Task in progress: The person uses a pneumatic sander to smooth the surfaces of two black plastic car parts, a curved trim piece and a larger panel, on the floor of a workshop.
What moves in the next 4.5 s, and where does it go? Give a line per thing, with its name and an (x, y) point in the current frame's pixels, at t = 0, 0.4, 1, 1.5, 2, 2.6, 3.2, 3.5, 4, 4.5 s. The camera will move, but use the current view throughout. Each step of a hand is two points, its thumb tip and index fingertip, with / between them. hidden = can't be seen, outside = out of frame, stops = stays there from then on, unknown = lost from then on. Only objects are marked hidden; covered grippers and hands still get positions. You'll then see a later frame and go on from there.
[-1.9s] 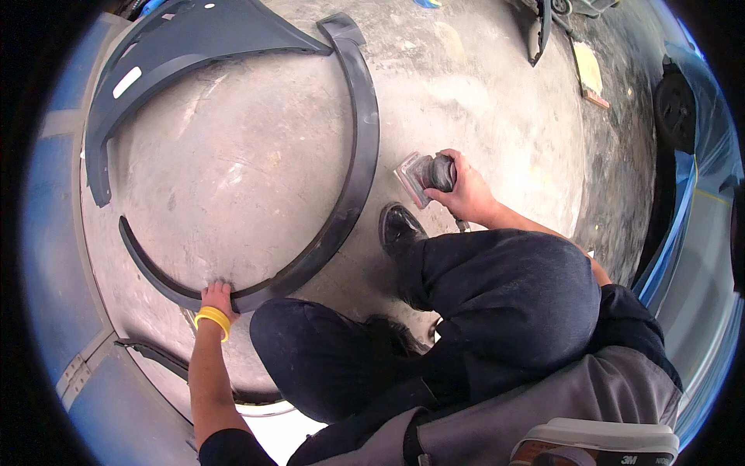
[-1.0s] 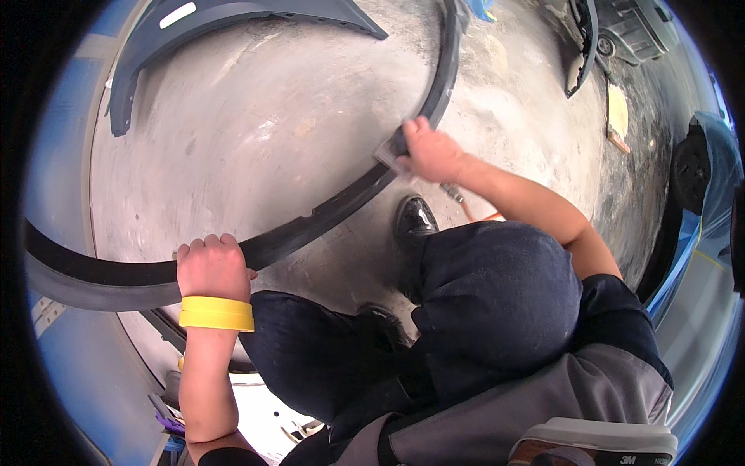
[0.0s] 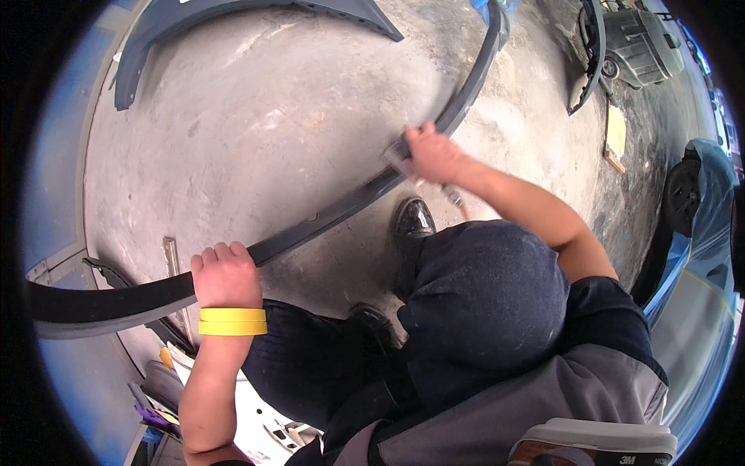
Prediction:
pneumatic sander: (402, 155) (409, 187) (332, 213) (304, 237) (303, 240) (427, 165) (446, 141) (476, 114) (466, 158) (470, 164)
curved black wheel arch trim: (320, 221) (326, 228) (297, 247) (271, 251) (269, 252) (308, 233) (335, 227) (330, 223) (333, 214) (406, 184)
left hand: (254, 272)/(233, 259) (244, 260)/(241, 262) (258, 273)/(238, 256) (258, 268)/(240, 252) (246, 255)/(241, 255) (255, 259)/(239, 245) (255, 257)/(236, 241) (258, 241)/(240, 225) (262, 219)/(247, 202) (283, 111)/(252, 98)
right hand: (412, 165)/(415, 141) (420, 190)/(420, 159) (351, 230)/(329, 190) (333, 247)/(301, 219) (335, 245)/(300, 220) (439, 178)/(409, 151) (456, 152)/(450, 128) (475, 126)/(491, 96) (465, 172)/(485, 136) (468, 181)/(489, 145)

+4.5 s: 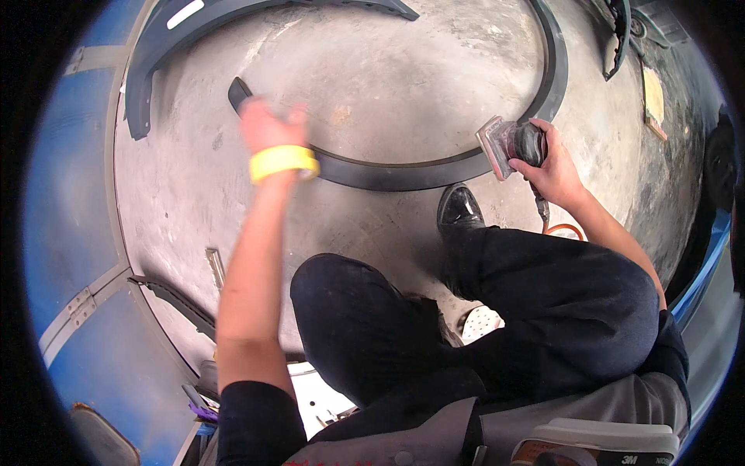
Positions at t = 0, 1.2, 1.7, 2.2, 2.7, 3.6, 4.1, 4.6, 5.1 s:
pneumatic sander: (513, 144) (481, 167) (372, 211) (177, 247) (174, 223) (450, 175) (473, 150) (291, 225) (358, 223)
curved black wheel arch trim: (448, 171) (400, 213) (351, 250) (366, 254) (381, 248) (394, 209) (393, 208) (372, 225) (379, 222)
left hand: (307, 110)/(271, 103) (179, 283)/(162, 258) (191, 282)/(169, 257) (208, 278)/(178, 246) (221, 276)/(196, 255) (178, 265)/(156, 238) (185, 268)/(167, 244) (195, 251)/(177, 233) (180, 229)/(185, 222)
right hand: (513, 163)/(531, 123) (499, 183)/(485, 140) (394, 226)/(359, 179) (212, 274)/(161, 175) (202, 255)/(161, 158) (465, 189)/(438, 151) (484, 165)/(453, 130) (316, 245)/(277, 195) (390, 243)/(353, 210)

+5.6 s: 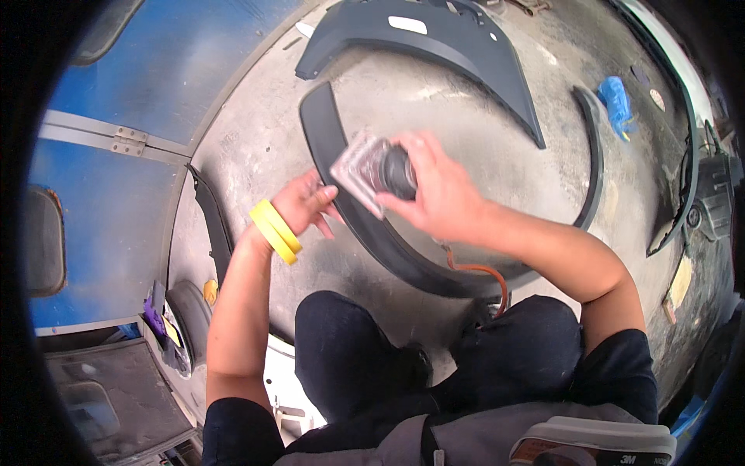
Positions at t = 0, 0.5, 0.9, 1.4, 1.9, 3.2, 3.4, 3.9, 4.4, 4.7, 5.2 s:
pneumatic sander: (377, 171) (406, 212) (525, 270) (587, 291) (572, 318) (559, 253) (556, 222) (439, 87) (463, 97) (483, 149) (483, 152)
curved black wheel arch trim: (471, 285) (469, 294) (471, 281) (511, 280) (518, 276) (279, 61) (302, 95) (277, 129) (307, 132) (315, 111) (327, 98)
left hand: (338, 188)/(344, 180) (347, 202)/(352, 195) (337, 181)/(342, 179) (462, 257)/(458, 235) (496, 285)/(484, 262) (235, 69)/(247, 70) (279, 109)/(283, 105) (319, 128)/(310, 118) (305, 146)/(306, 146) (286, 131)/(294, 143) (265, 115)/(277, 113)
right hand: (387, 198)/(398, 142) (413, 230)/(414, 187) (528, 280)/(537, 254) (587, 284)/(596, 299) (574, 314)/(583, 325) (557, 251)/(573, 249) (556, 225)/(576, 214) (434, 108)/(469, 47) (458, 97)/(488, 63) (485, 142)/(496, 137) (490, 144)/(494, 143)

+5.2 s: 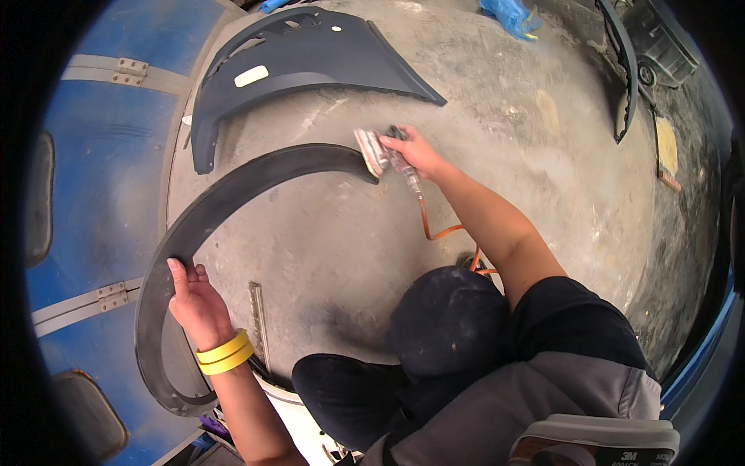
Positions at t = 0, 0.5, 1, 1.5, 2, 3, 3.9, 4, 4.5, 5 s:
pneumatic sander: (381, 149) (387, 164) (233, 156) (134, 345) (154, 257) (177, 344) (191, 4) (193, 13) (181, 290) (172, 231)
curved black wheel arch trim: (201, 216) (200, 208) (139, 287) (149, 367) (166, 332) (152, 442) (128, 348) (138, 340) (179, 372) (164, 419)
left hand: (167, 264)/(177, 253) (165, 257)/(171, 243) (189, 255)/(190, 256) (195, 252)/(183, 239) (206, 247)/(201, 235) (225, 359)/(204, 367) (246, 377)/(239, 372) (259, 379)/(250, 371) (294, 379)/(281, 375) (295, 383)/(280, 378)
right hand: (380, 139)/(390, 131) (384, 155)/(399, 147) (243, 174)/(237, 114) (150, 352)/(108, 324) (152, 271)/(122, 213) (170, 355)/(148, 310) (143, 24)/outside (153, 31)/outside (190, 305)/(154, 251) (161, 251)/(139, 179)

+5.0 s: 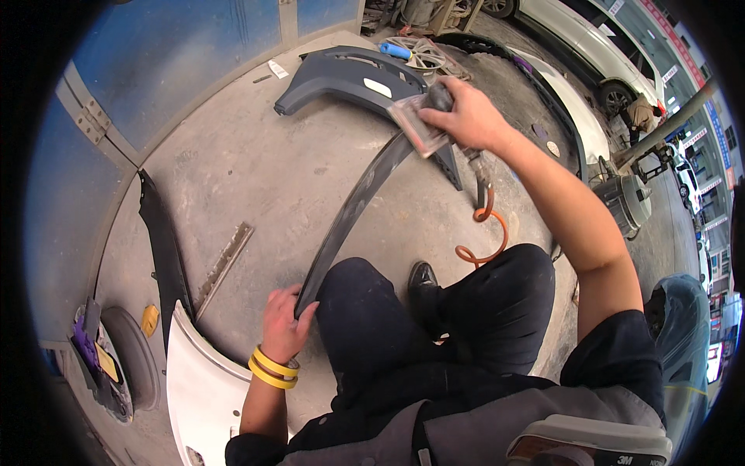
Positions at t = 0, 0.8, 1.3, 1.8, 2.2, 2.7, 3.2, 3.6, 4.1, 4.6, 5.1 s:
pneumatic sander: (426, 119) (303, 246) (422, 132) (367, 145) (355, 142) (422, 168) (493, 258) (541, 285) (522, 265) (441, 213) (416, 205)
curved black wheel arch trim: (378, 171) (330, 192) (194, 277) (95, 326) (141, 366) (130, 338) (177, 281) stops
large black plastic bumper panel: (378, 84) (378, 84) (378, 84) (378, 84) (378, 84) (378, 84) (378, 84) (413, 105) (386, 132) (354, 186) (353, 194)
left hand: (313, 306)/(301, 294) (325, 289)/(311, 286) (247, 321)/(249, 321) (169, 433)/(174, 426) outside (176, 438)/(165, 447) (335, 180)/(327, 182) (415, 130)/(406, 138) (376, 158)/(369, 168) (340, 241)/(332, 251) (339, 254)/(331, 259)
right hand: (418, 117)/(432, 85) (323, 262)/(310, 216) (421, 123)/(448, 119) (362, 141)/(384, 126) (347, 138)/(371, 121) (426, 161)/(427, 170) (509, 259)/(498, 254) (554, 289)/(542, 286) (532, 262)/(525, 265) (441, 219)/(459, 204) (413, 214)/(427, 194)

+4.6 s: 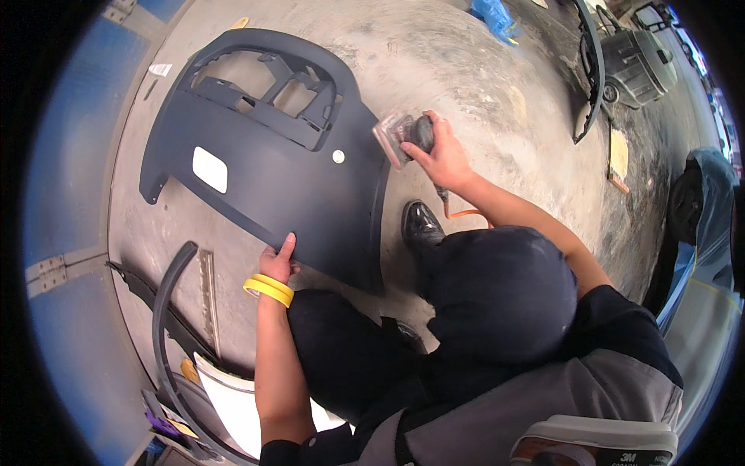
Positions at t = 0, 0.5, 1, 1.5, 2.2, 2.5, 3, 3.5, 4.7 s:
pneumatic sander: (404, 136) (365, 138) (353, 169) (349, 165) (359, 160) (353, 160) (353, 157) (364, 135) (376, 114)
large black plastic bumper panel: (268, 163) (265, 181) (266, 175) (267, 177) (260, 181) (258, 185) (260, 184) (259, 183) (265, 165)
left hand: (290, 231)/(291, 240) (296, 245)/(294, 250) stops
right hand: (406, 148)/(427, 114) (365, 153)/(374, 118) (361, 187)/(360, 152) (357, 182)/(358, 149) (366, 176)/(361, 140) (362, 180)/(350, 150) (360, 175)/(352, 143) (365, 155)/(362, 120) (375, 122)/(383, 93)

